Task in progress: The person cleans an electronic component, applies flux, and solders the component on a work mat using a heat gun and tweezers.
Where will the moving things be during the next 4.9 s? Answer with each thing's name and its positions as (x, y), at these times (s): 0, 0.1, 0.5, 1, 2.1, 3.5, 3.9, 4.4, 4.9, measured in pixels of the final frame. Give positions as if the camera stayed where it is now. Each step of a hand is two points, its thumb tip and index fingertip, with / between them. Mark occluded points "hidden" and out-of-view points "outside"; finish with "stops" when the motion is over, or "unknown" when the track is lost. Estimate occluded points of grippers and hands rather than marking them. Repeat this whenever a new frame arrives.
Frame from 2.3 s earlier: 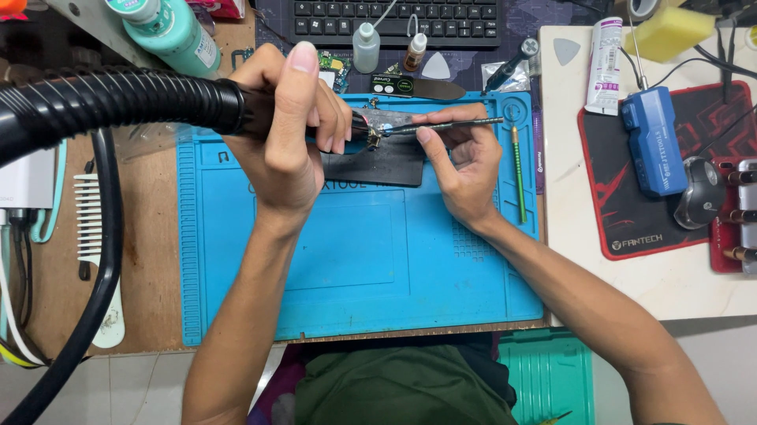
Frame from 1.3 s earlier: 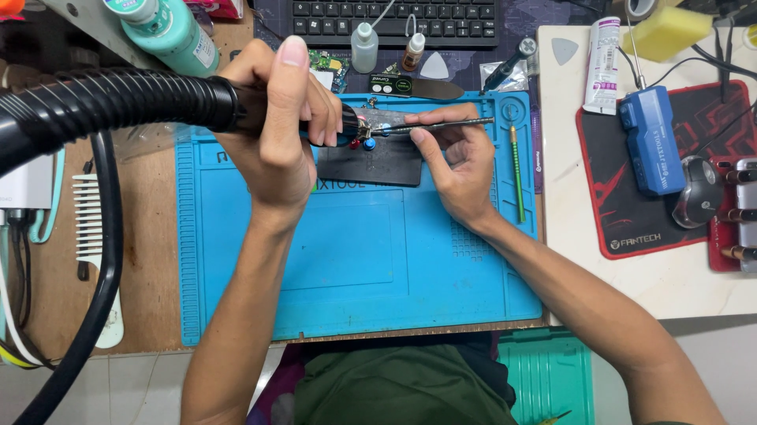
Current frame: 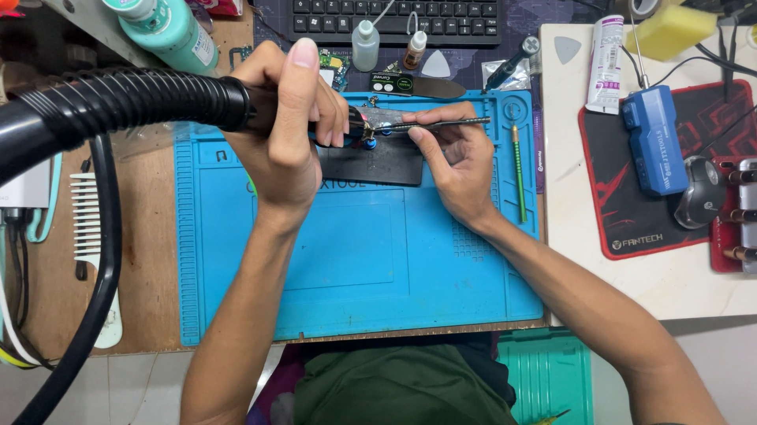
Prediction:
left hand: (307, 49)/(306, 113) (309, 50)/(305, 114) (310, 51)/(308, 115) (301, 49)/(300, 112) (302, 48)/(302, 114) (311, 50)/(309, 113) (291, 45)/(290, 107) (314, 55)/(310, 116) (304, 44)/(302, 107)

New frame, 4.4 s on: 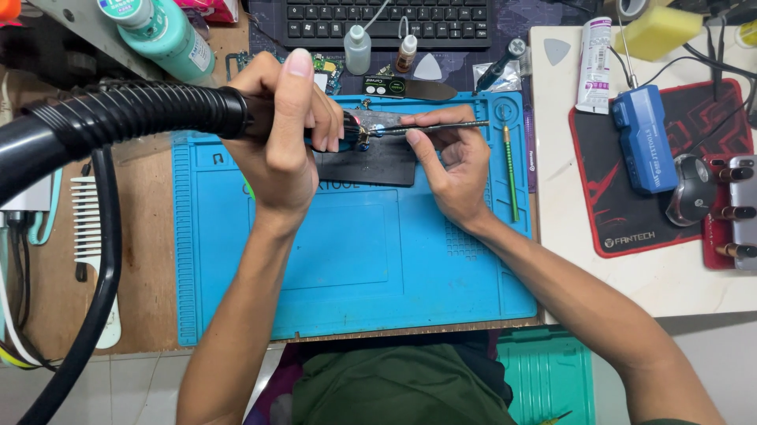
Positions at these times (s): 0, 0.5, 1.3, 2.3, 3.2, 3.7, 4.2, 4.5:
black heat gun with hose: (260, 117) (253, 111) (251, 121) (243, 121) (241, 115) stops
left hand: (300, 59)/(299, 118) (291, 49)/(291, 109) (290, 63)/(290, 120) (284, 61)/(284, 118) (283, 55)/(283, 112) (285, 55)/(286, 115) (280, 57)/(283, 113) (277, 56)/(281, 113)

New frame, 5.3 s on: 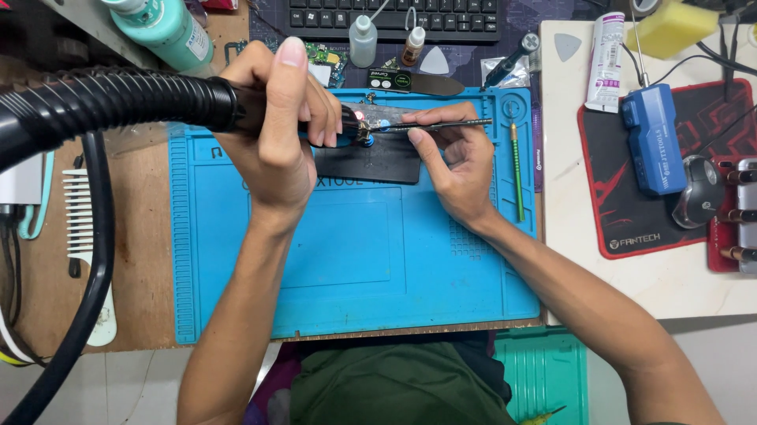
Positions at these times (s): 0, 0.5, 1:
black heat gun with hose: (251, 110) (242, 106) (230, 103)
left hand: (294, 50)/(292, 110) (283, 45)/(285, 110) (272, 42)/(275, 109)

